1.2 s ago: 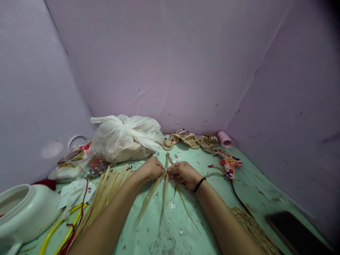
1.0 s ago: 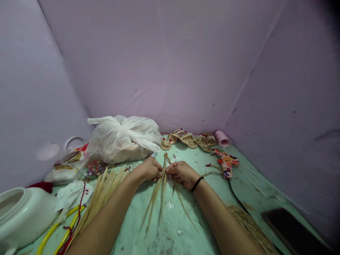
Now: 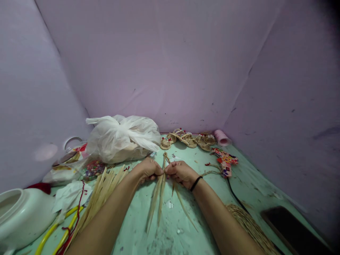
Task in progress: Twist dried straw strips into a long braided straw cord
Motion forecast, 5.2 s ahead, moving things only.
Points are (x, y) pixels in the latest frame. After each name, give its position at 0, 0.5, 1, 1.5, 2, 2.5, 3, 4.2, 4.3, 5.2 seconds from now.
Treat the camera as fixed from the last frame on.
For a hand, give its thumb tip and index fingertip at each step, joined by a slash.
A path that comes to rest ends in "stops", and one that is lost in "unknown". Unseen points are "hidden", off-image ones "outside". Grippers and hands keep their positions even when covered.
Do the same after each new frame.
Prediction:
dried straw strip: (153, 203) (178, 199) (183, 195) (175, 194) (180, 200) (176, 189) (179, 198) (178, 197) (176, 196) (175, 194)
left hand: (164, 173)/(161, 175) (169, 172)/(161, 172) (168, 171)/(165, 175) (167, 172)/(162, 174) (164, 169)/(160, 172) (161, 170)/(155, 169) (162, 173)/(159, 174) stops
right hand: (167, 173)/(167, 172) (167, 173)/(166, 173) (167, 174)/(167, 176) (171, 175)/(172, 176) (163, 173)/(166, 176) (171, 167)/(169, 170) (167, 185)/(171, 186) (176, 192)/(177, 196) (178, 197)/(178, 200) (184, 215)/(190, 215)

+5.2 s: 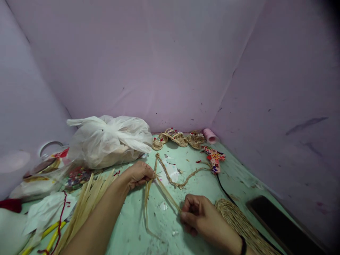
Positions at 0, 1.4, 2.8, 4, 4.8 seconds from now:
left hand: (156, 176)/(150, 178) (154, 175)/(152, 176) (157, 178)/(157, 182) (155, 177)/(153, 179) (161, 192)/(161, 190)
right hand: (178, 216)/(184, 215) (157, 173)/(155, 179) (161, 175)/(160, 178) (161, 171)/(158, 177) (162, 182)/(162, 182)

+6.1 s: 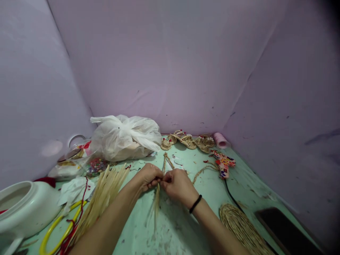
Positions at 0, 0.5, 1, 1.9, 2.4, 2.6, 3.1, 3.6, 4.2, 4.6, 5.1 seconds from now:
dried straw strip: hidden hidden hidden hidden hidden hidden hidden (110, 196) (133, 195) (149, 195) (152, 196)
left hand: (164, 177)/(160, 179) (162, 180)/(160, 182) (167, 189)/(167, 187) (164, 180)/(160, 181) (163, 179)/(161, 180) (162, 181)/(163, 183) (151, 173)/(152, 177) (122, 170)/(120, 168) (147, 165)/(144, 169) (162, 177)/(157, 184) (163, 177)/(160, 181)
right hand: (165, 181)/(164, 185) (166, 179)/(167, 183) (166, 180)/(167, 181) (168, 182)/(168, 185) (167, 173)/(166, 180) (166, 181)/(167, 184) stops

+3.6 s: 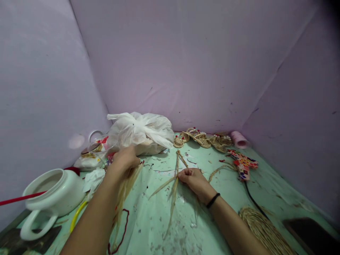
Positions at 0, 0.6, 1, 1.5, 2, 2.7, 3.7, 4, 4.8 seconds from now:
dried straw strip: (126, 188) (147, 189) (163, 190) (167, 191) (164, 189) (166, 194) (186, 211) (189, 212) (193, 213)
left hand: (136, 164)/(134, 162) (161, 161)/(157, 165) (176, 174)/(171, 180) (177, 174)/(175, 178) (176, 174)/(172, 178) (175, 177)/(174, 179) (179, 177)/(180, 176) (179, 178)/(177, 179) (179, 178)/(179, 179)

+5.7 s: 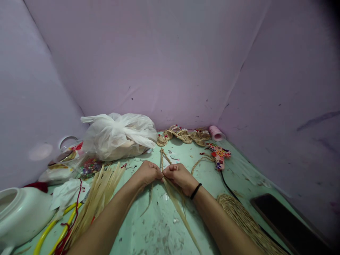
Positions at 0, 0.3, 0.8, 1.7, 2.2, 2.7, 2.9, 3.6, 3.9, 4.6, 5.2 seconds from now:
dried straw strip: (179, 210) (184, 202) (176, 214) hidden hidden hidden hidden hidden hidden hidden hidden
left hand: (162, 176)/(161, 178) (162, 176)/(157, 177) (161, 177)/(156, 175) (160, 176)/(155, 175) (156, 177)/(155, 180) unknown
right hand: (163, 175)/(166, 178) (163, 177)/(164, 178) (166, 178)/(165, 181) (161, 186)/(158, 180) (162, 178)/(161, 181) (163, 179)/(162, 179) (161, 177)/(162, 180) (164, 177)/(163, 179) (164, 175)/(163, 182) (162, 176)/(166, 176) (162, 179)/(165, 177)

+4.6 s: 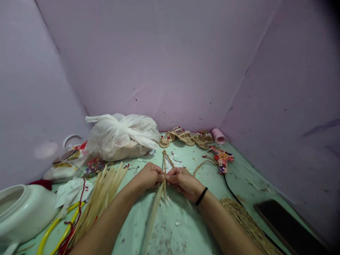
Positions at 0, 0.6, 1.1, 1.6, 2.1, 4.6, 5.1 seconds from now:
dried straw strip: hidden hidden hidden hidden hidden (117, 193) (161, 171)
left hand: (166, 178)/(163, 182) (165, 177)/(158, 180) (162, 182)/(162, 185) (170, 195)/(171, 191) (167, 181)/(168, 184) unknown
right hand: (165, 178)/(169, 178) (165, 181)/(167, 179) (166, 178)/(167, 182) (167, 181)/(166, 180) (165, 181)/(166, 181) (118, 176)/(119, 176) (146, 150)/(148, 146)

